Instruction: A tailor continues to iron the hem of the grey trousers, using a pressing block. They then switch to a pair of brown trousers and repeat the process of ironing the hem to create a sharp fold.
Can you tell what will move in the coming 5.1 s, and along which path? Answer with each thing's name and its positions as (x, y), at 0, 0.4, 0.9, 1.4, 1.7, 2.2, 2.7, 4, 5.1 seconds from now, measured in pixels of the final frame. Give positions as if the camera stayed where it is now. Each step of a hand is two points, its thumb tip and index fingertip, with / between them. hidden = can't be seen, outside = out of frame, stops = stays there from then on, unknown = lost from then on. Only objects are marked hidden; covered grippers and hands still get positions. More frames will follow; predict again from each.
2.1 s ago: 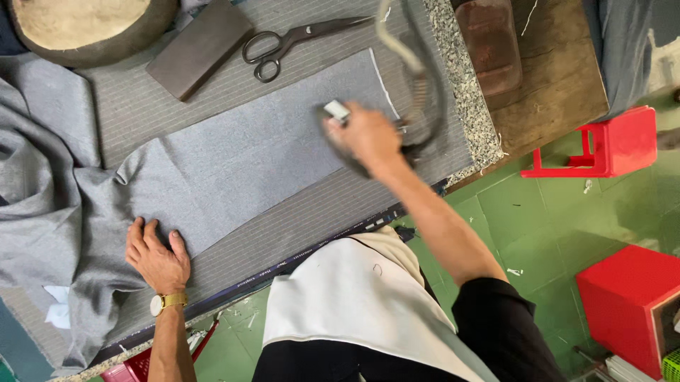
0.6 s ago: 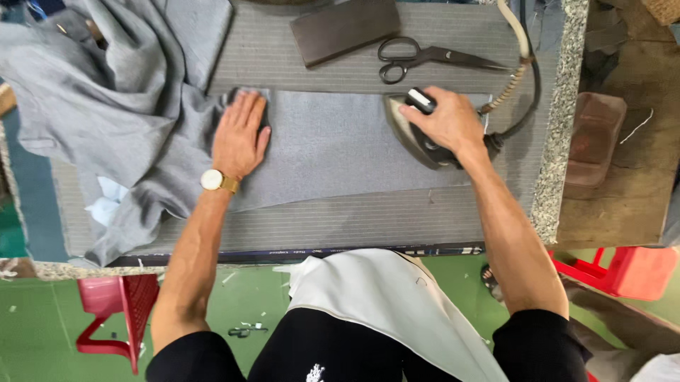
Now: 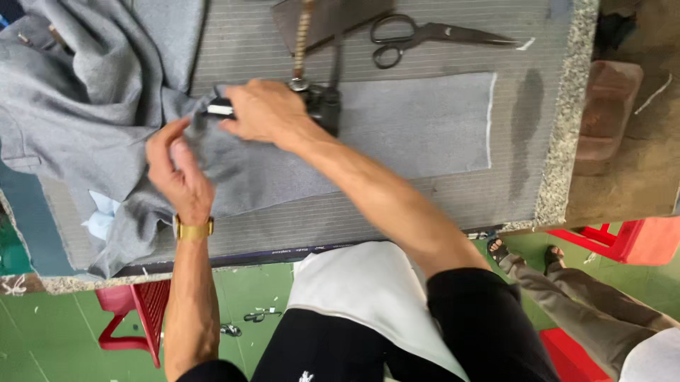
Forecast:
steam iron with black handle: (278, 111) (400, 141) (488, 141) (307, 205) (405, 181) (601, 200) (663, 117) (649, 126) (649, 126)
grey trousers: (181, 143) (185, 135) (183, 146) (178, 139) (178, 139) (199, 145) (200, 155) (196, 147) (230, 171)
left hand: (177, 143)/(185, 122) (238, 171)/(229, 159) (237, 173)/(228, 159) (196, 173)/(204, 160) (264, 179)/(269, 176) (342, 172)/(338, 167) (362, 190)/(357, 174) (391, 146)/(398, 129) (480, 196)/(479, 201)
right hand: (219, 127)/(234, 116) (347, 124)/(358, 121) (454, 117)/(479, 120) (261, 248)/(276, 228) (360, 218)/(365, 205) (560, 185)/(576, 192) (651, 71)/(659, 109) (478, 126)/(479, 119) (488, 197)/(484, 201)

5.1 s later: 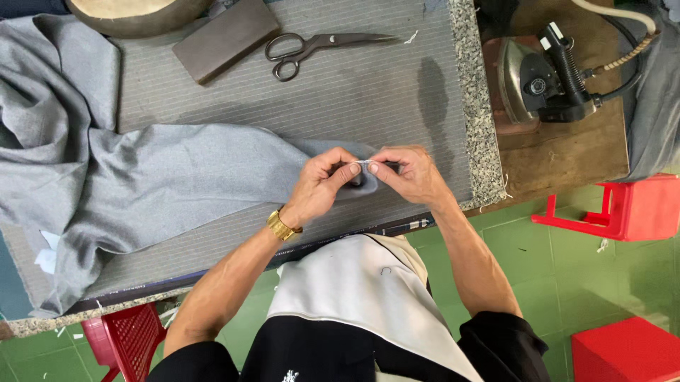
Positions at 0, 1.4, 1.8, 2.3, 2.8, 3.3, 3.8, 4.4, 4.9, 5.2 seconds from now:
large black tailor's scissors: (314, 44) (318, 60) (254, 135) (228, 167) (230, 164) (231, 162) (257, 124) (323, 43) (312, 41) (312, 41)
grey trousers: (133, 180) (139, 157) (127, 169) (123, 184) (125, 181) (125, 181) (136, 154) (150, 159) (134, 174) (127, 184)
left hand: (361, 166)/(362, 171) (353, 46)/(372, 30) (306, 138)/(309, 135) (294, 179)/(292, 177) (292, 178)/(291, 178) (300, 181)/(291, 181) (315, 151)/(309, 151) (382, 54)/(387, 31) (366, 144)/(361, 145) (351, 136)/(348, 140)
right hand: (370, 166)/(370, 171) (361, 169)/(360, 171) (348, 178)/(345, 178) (339, 183)/(340, 187) (340, 187)/(342, 190) (341, 190)/(343, 191) (358, 167)/(359, 170) (396, 130)/(390, 131) (371, 159)/(372, 154) (362, 157)/(360, 159)

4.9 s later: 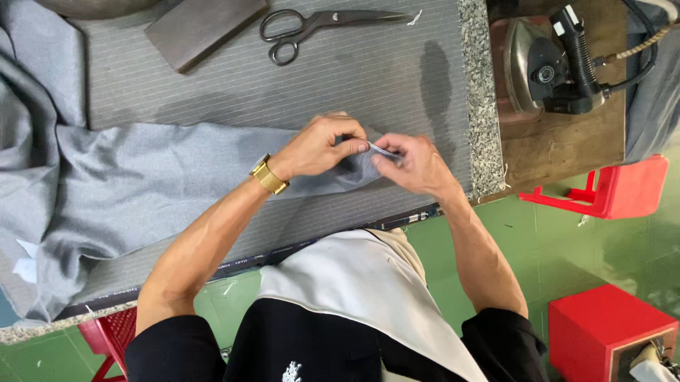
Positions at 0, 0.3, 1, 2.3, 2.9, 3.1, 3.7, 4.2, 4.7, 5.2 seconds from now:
grey trousers: (112, 180) (100, 200) (109, 195) (102, 191) (110, 188) (110, 185) (104, 189) (103, 191) (110, 194) (136, 183)
left hand: (368, 147)/(364, 148) (352, 137)/(349, 142) (350, 97)/(352, 103) (298, 103)/(286, 117) (333, 146)/(307, 144) (322, 143)/(306, 142) (290, 126)/(283, 131) (300, 128)/(290, 138) (219, 102)/(211, 111) (311, 135)/(303, 113)
right hand: (373, 161)/(373, 155) (364, 162)/(362, 162) (360, 159)/(370, 137) (346, 185)/(347, 173) (346, 189)/(345, 181) (348, 190)/(346, 182) (345, 192)/(343, 189) (308, 191)/(318, 156) (328, 199)/(332, 203) (366, 133)/(365, 128)

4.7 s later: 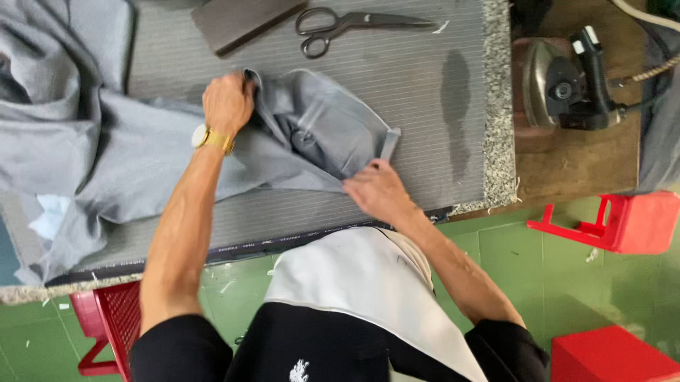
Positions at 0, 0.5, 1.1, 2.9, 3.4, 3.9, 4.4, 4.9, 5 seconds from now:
grey trousers: (138, 154) (163, 149) (121, 148) (122, 139) (155, 105) (163, 120) (179, 115) (228, 136) (220, 140)
left hand: (251, 84)/(242, 92) (339, 114)/(334, 93) (117, 125)/(99, 118) outside/(0, 51) (318, 129)/(310, 98) (316, 155)/(304, 127) (386, 122)/(406, 105) (447, 164)/(460, 161) (439, 171)/(456, 160)
right hand: (343, 188)/(346, 194) (388, 125)/(387, 122) (265, 188)/(264, 182) (384, 128)/(380, 116) (387, 143)/(393, 134) (378, 149)/(386, 139) (375, 153)/(374, 147) (466, 174)/(449, 165) (460, 167)/(445, 157)

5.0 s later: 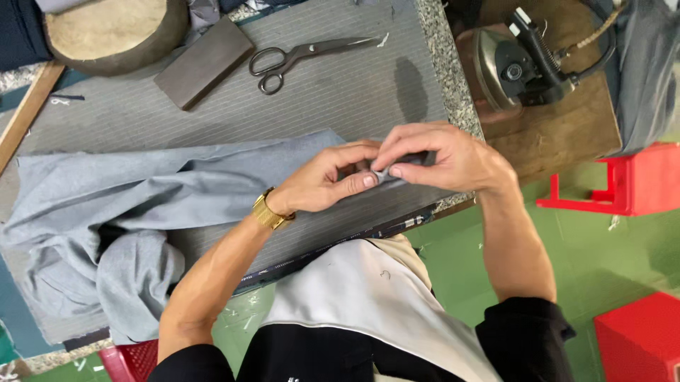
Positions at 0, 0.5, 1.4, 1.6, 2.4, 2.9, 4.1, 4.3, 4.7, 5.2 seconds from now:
large black tailor's scissors: (297, 54) (297, 54) (297, 54) (297, 54) (294, 79) (235, 170) (310, 191) (310, 189) (312, 188) (283, 192)
grey trousers: (159, 196) (156, 201) (142, 200) (144, 199) (155, 159) (136, 185) (146, 197) (146, 197) (141, 199) (123, 204)
left hand: (376, 179)/(393, 165) (352, 173)/(356, 168) (351, 175)/(354, 177) (354, 179)/(350, 184) (331, 73)/(342, 53) (300, 171)/(301, 169) (338, 192)/(335, 191) (337, 187)/(333, 193) (338, 186)/(335, 193) (339, 185)/(342, 183)
right hand: (391, 171)/(374, 166) (365, 175)/(358, 158) (355, 168)/(354, 167) (354, 170)/(351, 169) (371, 159)/(365, 164) (344, 176)/(337, 178) (346, 185)/(341, 180) (351, 188)/(350, 184) (350, 182)/(351, 178) (375, 176)/(375, 172)

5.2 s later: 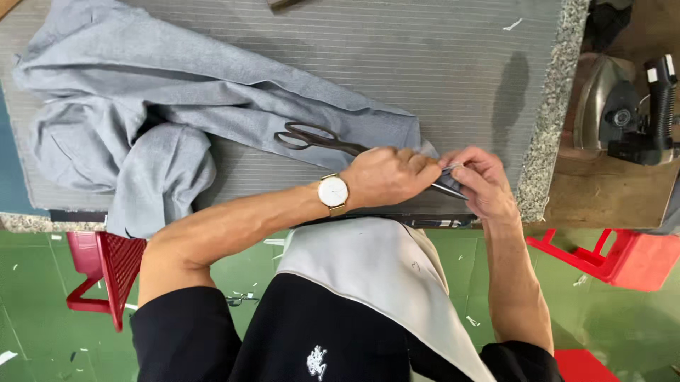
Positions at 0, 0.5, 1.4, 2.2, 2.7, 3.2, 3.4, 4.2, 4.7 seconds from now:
large black tailor's scissors: (361, 153) (403, 167) (376, 184) (335, 128) (335, 126) (332, 126) (329, 126) (379, 77) (410, 20)
grey trousers: (175, 95) (194, 95) (218, 96) (227, 87) (221, 86) (218, 86) (216, 86) (252, 79) (266, 74)
left hand: (424, 169)/(427, 167) (428, 169)/(425, 169) (413, 178)/(406, 174) (390, 162)/(386, 153) (397, 170)/(388, 153) (394, 168)/(384, 156) (389, 166)/(382, 158) (424, 149)/(402, 130) (451, 37)/(447, 30)
right hand: (452, 171)/(452, 167) (444, 167)/(442, 162) (432, 168)/(426, 166) (428, 173)/(422, 171) (428, 176)/(423, 173) (425, 178)/(419, 175) (424, 179)/(418, 176) (449, 159)/(443, 155) (490, 138)/(484, 137)

